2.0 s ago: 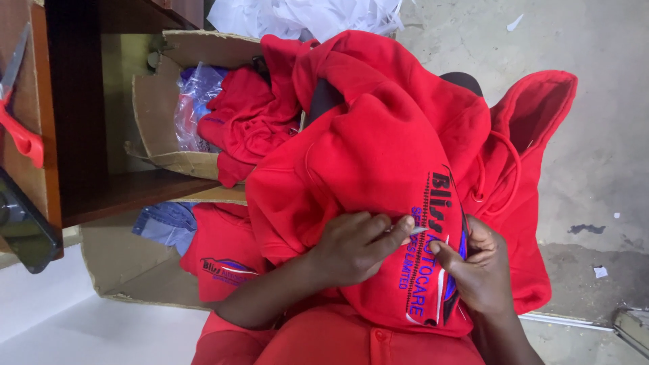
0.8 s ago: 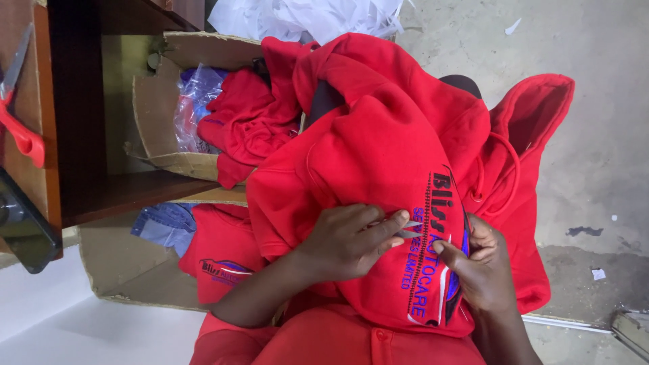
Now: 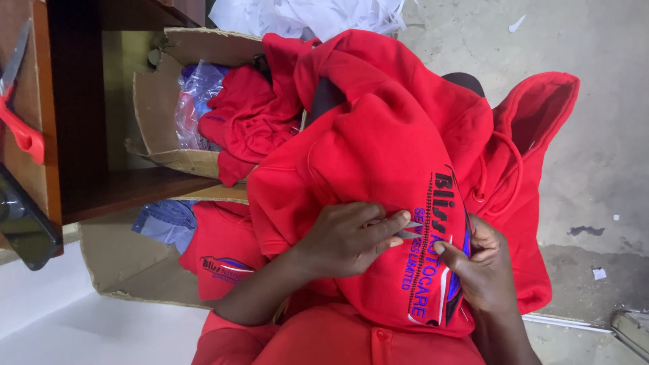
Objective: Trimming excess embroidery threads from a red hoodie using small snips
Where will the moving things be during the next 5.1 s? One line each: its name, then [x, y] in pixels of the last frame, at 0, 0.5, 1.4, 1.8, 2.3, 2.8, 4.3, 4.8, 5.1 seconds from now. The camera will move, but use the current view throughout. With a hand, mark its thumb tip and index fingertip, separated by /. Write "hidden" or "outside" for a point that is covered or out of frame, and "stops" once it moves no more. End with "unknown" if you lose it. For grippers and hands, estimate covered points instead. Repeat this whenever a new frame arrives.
small metal thread snips: [405, 231] [407, 227] [407, 227] [409, 228] [410, 223] [405, 221] [416, 226] [422, 214] [420, 212]
left hand: [399, 239]/[406, 216] [405, 235]/[408, 215] [407, 237]/[408, 213] [410, 238]/[410, 213] [407, 232]/[410, 212] [406, 233]/[404, 207] [406, 232]/[412, 209] [404, 208]/[427, 199] [408, 210]/[424, 197]
right hand: [432, 242]/[434, 222] [430, 242]/[431, 221] [431, 241]/[432, 223] [431, 241]/[432, 225] [430, 241]/[431, 225] [429, 246]/[432, 225] [439, 241]/[438, 226] [437, 236]/[437, 226] [436, 236]/[440, 234]

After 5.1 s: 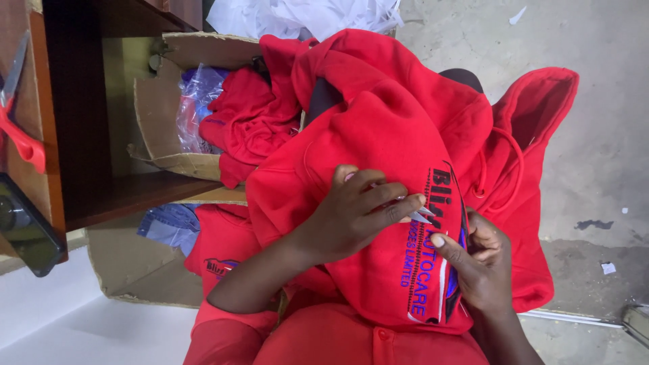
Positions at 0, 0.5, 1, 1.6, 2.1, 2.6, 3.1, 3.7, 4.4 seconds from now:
red hoodie with embroidered logo: [396, 165] [395, 162] [392, 165] [385, 169] [377, 192] [386, 192] [391, 187] [393, 185] [397, 184]
small metal thread snips: [416, 213] [417, 212] [413, 214] [407, 216] [416, 259] [395, 256] [401, 246] [408, 244] [409, 241]
left hand: [404, 211]/[419, 198] [408, 212]/[422, 203] [405, 216]/[415, 201] [407, 219]/[410, 211] [407, 264]/[426, 253] [392, 260]/[393, 241] [398, 252]/[398, 231] [404, 245]/[405, 231] [401, 243]/[405, 230]
right hand: [433, 237]/[437, 235] [432, 237]/[444, 244] [429, 239]/[439, 245] [444, 231]/[435, 215] [433, 211]/[423, 210] [445, 232]/[427, 221] [448, 226]/[425, 221] [448, 227]/[430, 224] [448, 229]/[433, 236]

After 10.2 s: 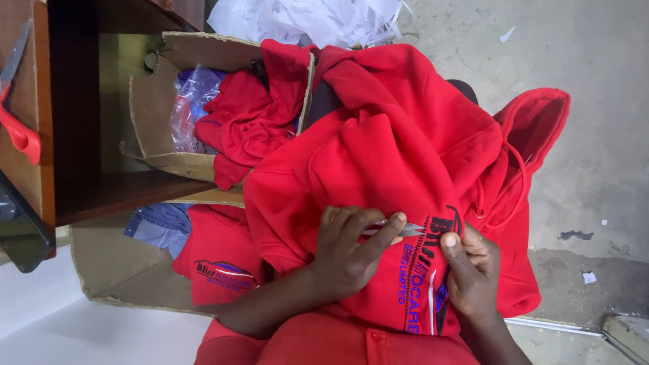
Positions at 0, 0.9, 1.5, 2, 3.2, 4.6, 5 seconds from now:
small metal thread snips: [404, 230] [407, 228] [406, 226] [410, 235] [412, 232] [408, 210] [405, 207]
left hand: [401, 233]/[400, 216] [400, 230]/[405, 217] [402, 232]/[403, 215] [408, 241]/[406, 221] [402, 236]/[407, 221] [403, 220]/[403, 201] [400, 216]/[401, 200]
right hand: [447, 235]/[429, 226] [447, 235]/[428, 223] [448, 235]/[428, 224] [461, 233]/[429, 235] [455, 235]/[428, 237] [419, 233]/[415, 212] [418, 233]/[414, 207]

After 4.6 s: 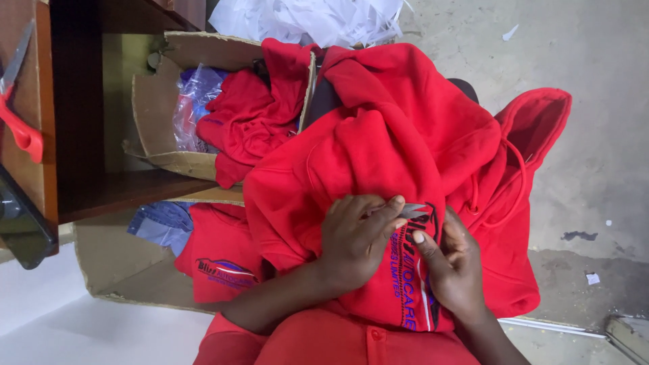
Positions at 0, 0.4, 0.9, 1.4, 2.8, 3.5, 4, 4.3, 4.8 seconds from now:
small metal thread snips: [405, 210] [402, 208] [407, 207] [393, 237] [407, 233] [400, 231] stops
left hand: [399, 220]/[399, 201] [397, 216]/[397, 200] [400, 212]/[400, 197] [393, 241]/[394, 222] [393, 233]/[407, 223] [397, 240]/[398, 216] [396, 236]/[397, 214] [400, 239]/[401, 215] [389, 228]/[402, 219]
right hand: [416, 233]/[412, 212] [415, 233]/[411, 207] [414, 233]/[411, 206] [438, 215]/[430, 206] [439, 216]/[431, 209] [434, 222]/[431, 213] [433, 223]/[429, 217] stops

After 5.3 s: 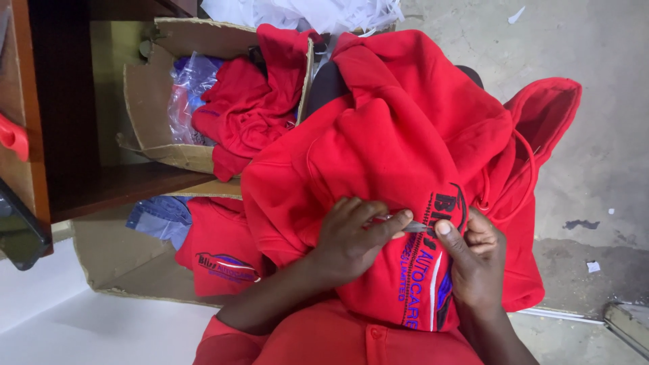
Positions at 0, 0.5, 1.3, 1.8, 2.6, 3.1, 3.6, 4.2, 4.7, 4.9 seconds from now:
small metal thread snips: [409, 226] [407, 225] [403, 221] [404, 221] [405, 223] [403, 221] [398, 218] [400, 218] [404, 214] [403, 211]
left hand: [399, 228]/[408, 214] [386, 224]/[404, 214] [399, 228]/[402, 208] [397, 229]/[404, 209] [402, 230]/[403, 208] [396, 224]/[401, 210] [394, 225]/[395, 205] [398, 226]/[399, 204] [393, 218]/[402, 203] [393, 218]/[401, 201]

